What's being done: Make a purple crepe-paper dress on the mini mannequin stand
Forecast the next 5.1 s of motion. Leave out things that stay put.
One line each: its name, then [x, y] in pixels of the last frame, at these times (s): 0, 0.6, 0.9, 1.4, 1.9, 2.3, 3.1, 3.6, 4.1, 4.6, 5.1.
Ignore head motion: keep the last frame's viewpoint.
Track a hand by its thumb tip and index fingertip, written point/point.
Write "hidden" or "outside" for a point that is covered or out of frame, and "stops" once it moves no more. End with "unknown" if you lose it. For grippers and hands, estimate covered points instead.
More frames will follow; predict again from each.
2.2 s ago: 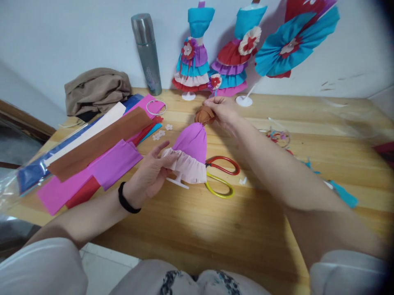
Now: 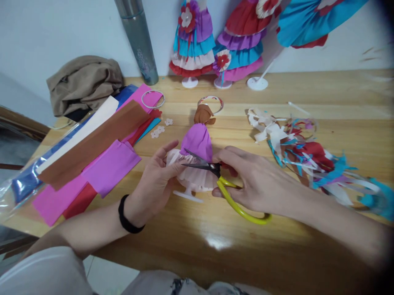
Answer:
scissors with red and yellow handles: [223, 177] [223, 177] [224, 177] [224, 176] [224, 175] [224, 175] [224, 179] [224, 179] [247, 189] [244, 223] [237, 195]
right hand: [220, 182]/[213, 170] [221, 182]/[211, 170] [220, 183]/[212, 171] [220, 181]/[211, 168] [221, 178]/[210, 167] [217, 177]/[207, 164] [213, 187]/[210, 172] [213, 186]/[209, 168] [226, 193]/[232, 183] [234, 239]/[226, 218] [221, 203]/[223, 195]

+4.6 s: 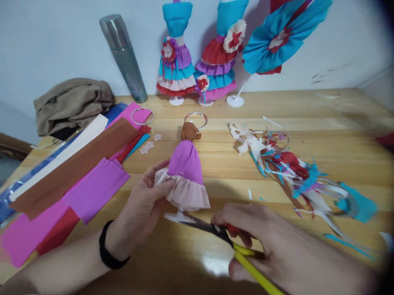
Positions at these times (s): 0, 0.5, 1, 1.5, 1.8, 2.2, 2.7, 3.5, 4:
scissors with red and yellow handles: [234, 243] [224, 211] [229, 207] [236, 224] stops
right hand: [226, 262]/[216, 238] [210, 222]/[212, 212] [237, 208]/[239, 207] [184, 176]/[178, 181] [184, 173]/[184, 183] [180, 173]/[180, 184] [180, 173]/[177, 181] [187, 171]/[188, 180] [251, 150]/[254, 159]

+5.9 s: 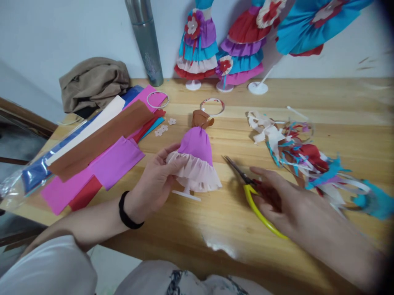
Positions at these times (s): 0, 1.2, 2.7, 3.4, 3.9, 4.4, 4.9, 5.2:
mini mannequin in purple and brown paper dress: [196, 150] [191, 150] [216, 95] [206, 98] [203, 98] [203, 97] [208, 101] [208, 101]
scissors with red and yellow handles: [252, 189] [240, 187] stops
thin white tape roll: [158, 99] [158, 99] [158, 99] [158, 99] [160, 98] [157, 93] [147, 75] [147, 90]
left hand: [187, 157]/[181, 145] [171, 157]/[176, 160] [186, 140]/[190, 137] [161, 113]/[161, 115] [158, 108]/[158, 110] [160, 98]/[155, 101] [142, 81]/[138, 91] [139, 97]/[137, 110]
right hand: [259, 192]/[249, 172] [197, 101]/[201, 106] outside outside outside outside outside outside

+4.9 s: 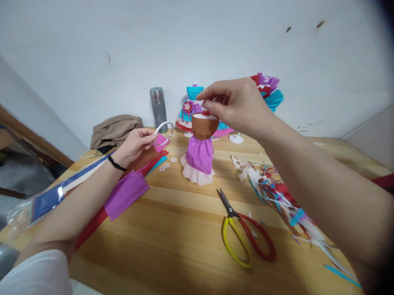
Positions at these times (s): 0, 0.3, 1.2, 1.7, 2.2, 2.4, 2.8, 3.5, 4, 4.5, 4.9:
thin white tape roll: [164, 133] [164, 143] [189, 213] [225, 205] [233, 191] [231, 192] [230, 196] [229, 205] [223, 206] [223, 207] [221, 213]
left hand: [161, 136]/[156, 140] [160, 147]/[156, 152] [192, 210]/[189, 212] [235, 197]/[215, 206] [220, 189]/[220, 191] [221, 192]/[219, 196] [222, 198]/[219, 198] [229, 210]/[230, 213] [220, 211]/[216, 217] [224, 208]/[220, 203] [214, 211]/[216, 213]
right hand: [197, 106]/[195, 104] [197, 108]/[196, 107] [195, 200]/[205, 215] [241, 199]/[236, 207] [257, 199]/[244, 203] [253, 200]/[239, 200] [249, 203]/[237, 197] [235, 210]/[235, 215] [229, 215]/[230, 222] stops

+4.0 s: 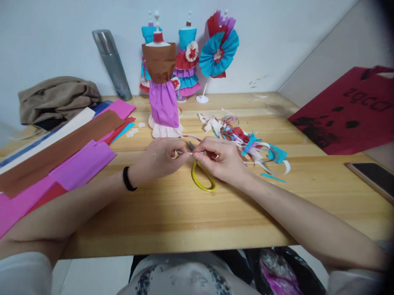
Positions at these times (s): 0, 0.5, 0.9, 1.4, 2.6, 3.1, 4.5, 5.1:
thin white tape roll: [188, 146] [187, 147] [186, 151] [186, 158] [182, 163] [186, 159] [188, 159] [193, 153]
left hand: [186, 153]/[183, 160] [189, 149]/[185, 147] [179, 151]/[182, 154] [186, 161]/[187, 164] [183, 169]/[178, 169] [186, 169]/[176, 176] [177, 165]/[173, 171] [170, 158]/[167, 163]
right hand: [193, 153]/[195, 159] [194, 152]/[195, 158] [192, 154]/[194, 160] [188, 161]/[186, 166] [185, 164]/[183, 167] [185, 165]/[183, 168] [193, 159]/[188, 164] [199, 152]/[191, 154]

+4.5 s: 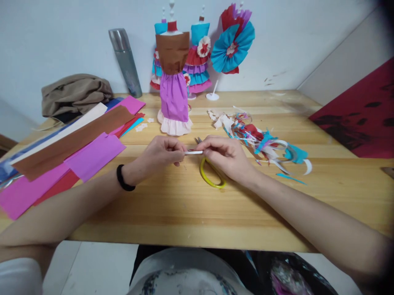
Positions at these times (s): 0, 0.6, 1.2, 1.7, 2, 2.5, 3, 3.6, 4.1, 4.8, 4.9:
thin white tape roll: [196, 152] [202, 146] [201, 144] [199, 138] [200, 136] [200, 143] [193, 149] [192, 151] [191, 152] [187, 154] [188, 154]
left hand: [185, 157]/[181, 163] [178, 150]/[174, 155] [175, 148]/[169, 150] [174, 145]/[169, 151] [173, 144]/[169, 152] [181, 149]/[174, 154] [177, 156]/[179, 162] [180, 164]/[180, 168] stops
right hand: [202, 152]/[196, 157] [208, 146]/[200, 147] [208, 149]/[201, 150] [208, 141]/[210, 146] [208, 137]/[213, 144] [214, 140]/[213, 147] [204, 158]/[193, 159] [205, 163]/[203, 167] [200, 164]/[201, 166] [204, 167]/[204, 171] [205, 167]/[203, 171]

